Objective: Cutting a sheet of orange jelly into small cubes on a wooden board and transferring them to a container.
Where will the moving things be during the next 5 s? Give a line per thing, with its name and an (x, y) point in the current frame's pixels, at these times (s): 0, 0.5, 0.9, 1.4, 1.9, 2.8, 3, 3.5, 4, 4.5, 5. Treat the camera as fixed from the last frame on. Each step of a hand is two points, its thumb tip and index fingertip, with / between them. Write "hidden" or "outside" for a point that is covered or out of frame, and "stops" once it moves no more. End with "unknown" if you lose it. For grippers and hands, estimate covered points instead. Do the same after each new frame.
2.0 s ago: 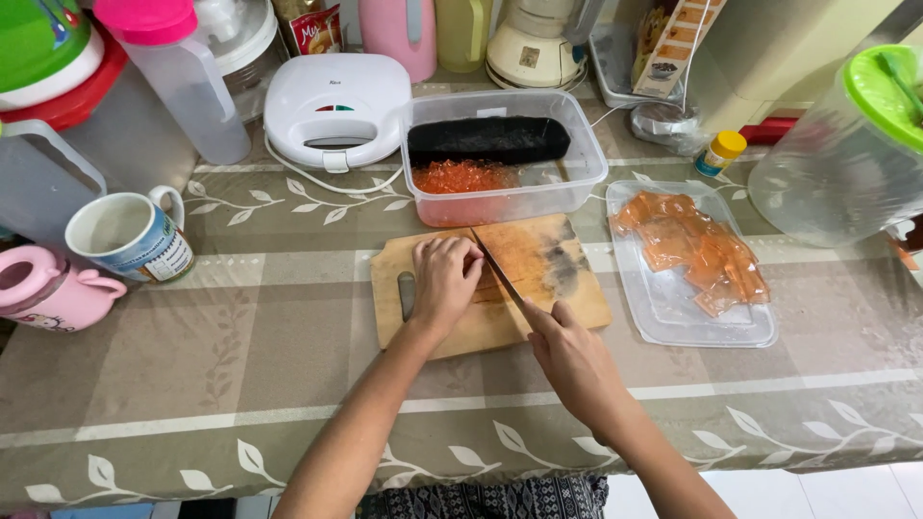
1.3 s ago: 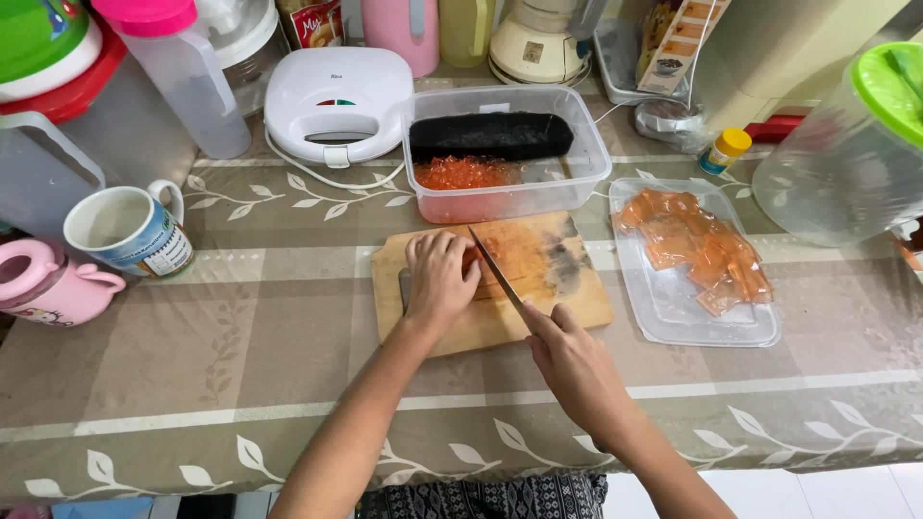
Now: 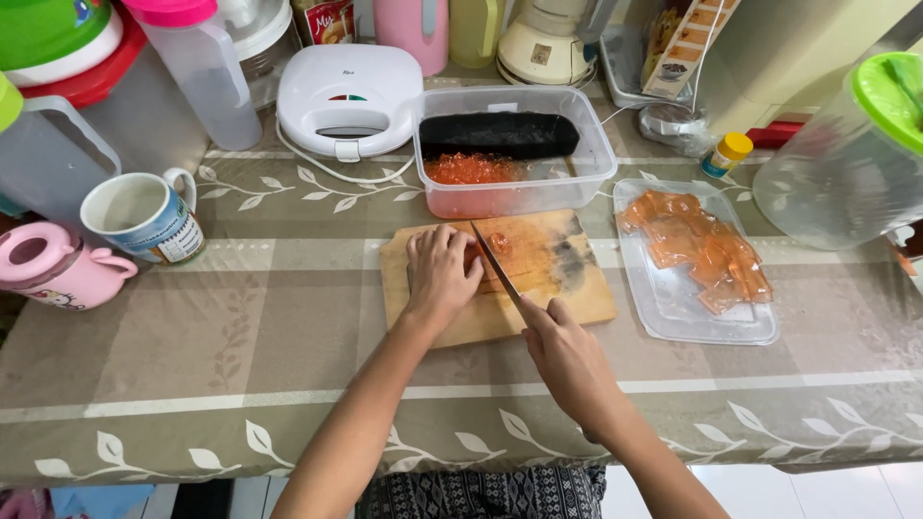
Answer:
kitchen knife with steel blade: (512, 291) (516, 290) (510, 291) (504, 290) (503, 292) (505, 293) (503, 292) (491, 294) (499, 293) (496, 294) (489, 295)
left hand: (476, 261)/(469, 245) (477, 260)/(469, 246) (473, 264)/(465, 245) (472, 261)/(466, 247) (468, 266)/(457, 245) (467, 264)/(457, 249) (466, 264)/(457, 247) (463, 263)/(455, 247) (461, 259)/(450, 243) (452, 257)/(450, 252) (454, 256)/(452, 248)
right hand: (528, 330)/(518, 297) (531, 330)/(525, 299) (525, 331)/(517, 302) (517, 325)/(509, 292) (517, 331)/(509, 301) (518, 335)/(512, 302) (516, 334)/(510, 302) (502, 332)/(497, 298) (512, 334)/(504, 299) (507, 334)/(500, 303) (499, 335)/(495, 302)

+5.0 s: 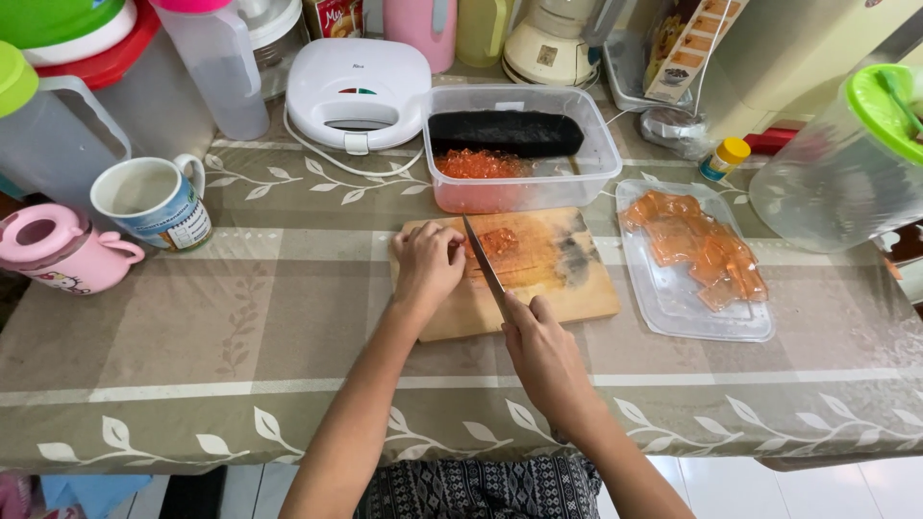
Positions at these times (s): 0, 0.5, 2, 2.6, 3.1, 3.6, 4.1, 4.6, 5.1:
kitchen knife with steel blade: (498, 288) (497, 288) (521, 279) (515, 287) (511, 295) stops
bunch of chopped orange jelly: (490, 244) (490, 244) (490, 244) (490, 244) (490, 244) (491, 240) (488, 239) (494, 167) (474, 163)
left hand: (461, 251)/(460, 243) (463, 253)/(464, 242) (443, 219)/(441, 205) (476, 259)/(471, 225) (479, 259)/(470, 229) (488, 261)/(474, 231) (494, 259)/(478, 225) (500, 184)/(497, 155) (473, 163)/(479, 133)
right hand: (508, 326)/(504, 294) (505, 326)/(503, 296) (544, 302)/(533, 279) (532, 278)/(522, 279) (525, 276)/(519, 251) (504, 262)/(496, 231) (493, 259)/(483, 229) (505, 183)/(500, 154) (506, 162)/(492, 146)

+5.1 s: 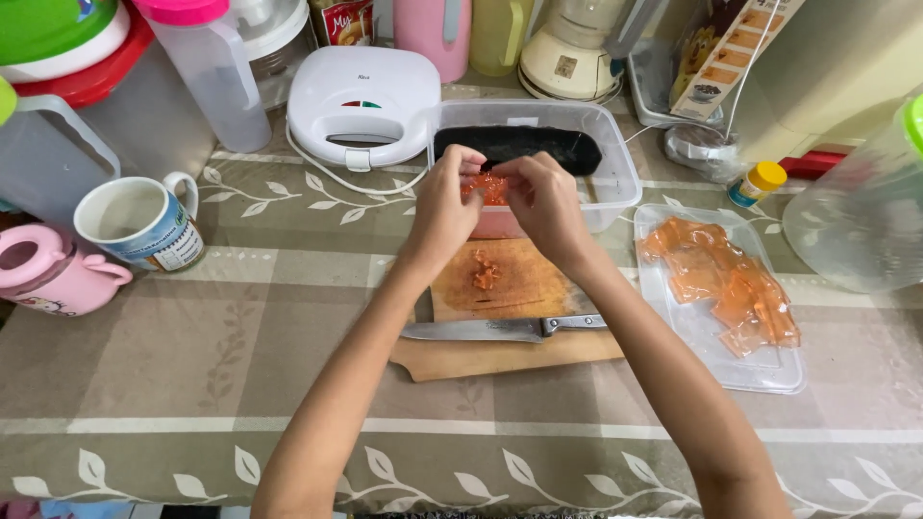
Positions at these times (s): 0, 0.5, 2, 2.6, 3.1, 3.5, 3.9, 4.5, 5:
left hand: (476, 190)/(483, 159) (454, 256)/(457, 233) (455, 269)/(457, 247) (447, 270)/(451, 247) (442, 273)/(445, 259) (445, 274)/(448, 262) stops
right hand: (512, 189)/(498, 172) (470, 289)/(465, 274) (492, 186)/(484, 172) (490, 187)/(475, 176) (480, 293)/(469, 285) (498, 293)/(495, 293) (494, 296)/(485, 293) (497, 216)/(486, 210) (494, 186)/(479, 175)

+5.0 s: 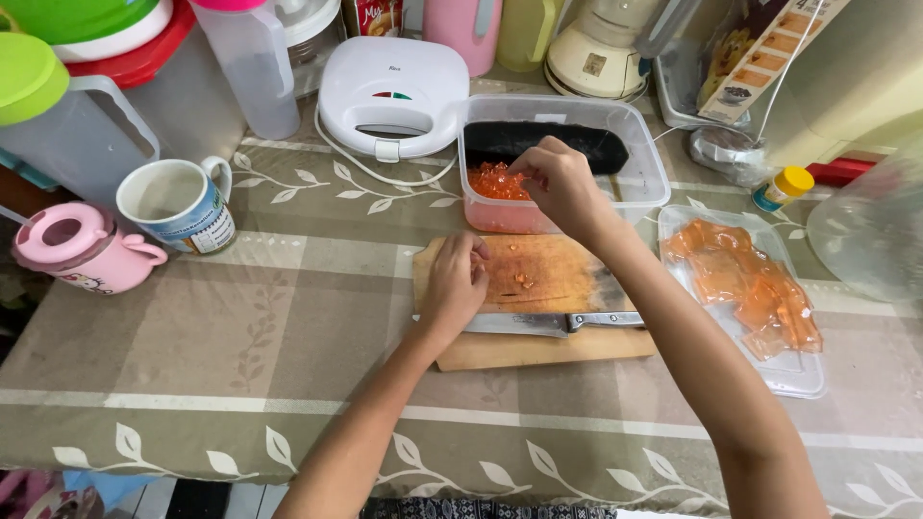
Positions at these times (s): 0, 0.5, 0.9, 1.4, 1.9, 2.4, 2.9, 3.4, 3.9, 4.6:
rectangular slice of orange jelly: (717, 280) (717, 280) (717, 280) (717, 280) (717, 280) (717, 280) (717, 280) (717, 280) (727, 286) (742, 286)
left hand: (478, 271)/(483, 258) (477, 270)/(482, 257) (476, 270)/(482, 256) (476, 270)/(481, 258) (476, 271)/(482, 259) (482, 271)/(487, 258) (519, 276)/(529, 263) (706, 299)/(709, 281) (725, 304)/(701, 273) (737, 295)/(739, 273)
right hand: (527, 181)/(514, 170) (526, 261)/(514, 273) (530, 293)/(525, 292) (535, 295)/(525, 297) (541, 216)/(531, 207) (520, 187)/(523, 178) (631, 225)/(629, 216) (739, 291)/(743, 276) (728, 299)/(743, 282) (742, 303)/(748, 269)

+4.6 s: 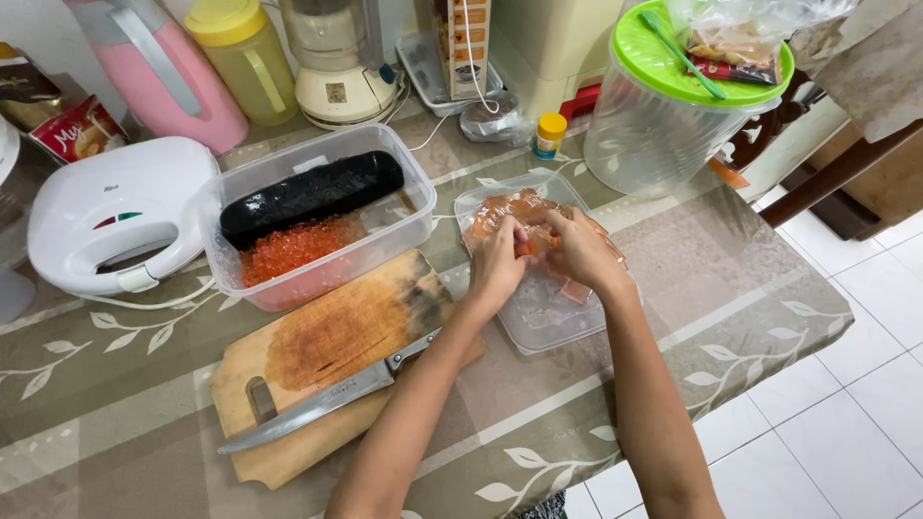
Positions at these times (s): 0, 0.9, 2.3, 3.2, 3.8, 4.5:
kitchen knife with steel blade: (358, 383) (358, 383) (359, 378) (356, 316) stops
rectangular slice of orange jelly: (535, 248) (413, 281) (309, 353) stops
left hand: (533, 260)/(523, 240) (410, 284)/(386, 268) (212, 333)/(196, 327) (374, 376)/(342, 344) stops
right hand: (546, 261)/(536, 229) (425, 285)/(421, 274) (371, 388)/(373, 363) (369, 311)/(366, 306) stops

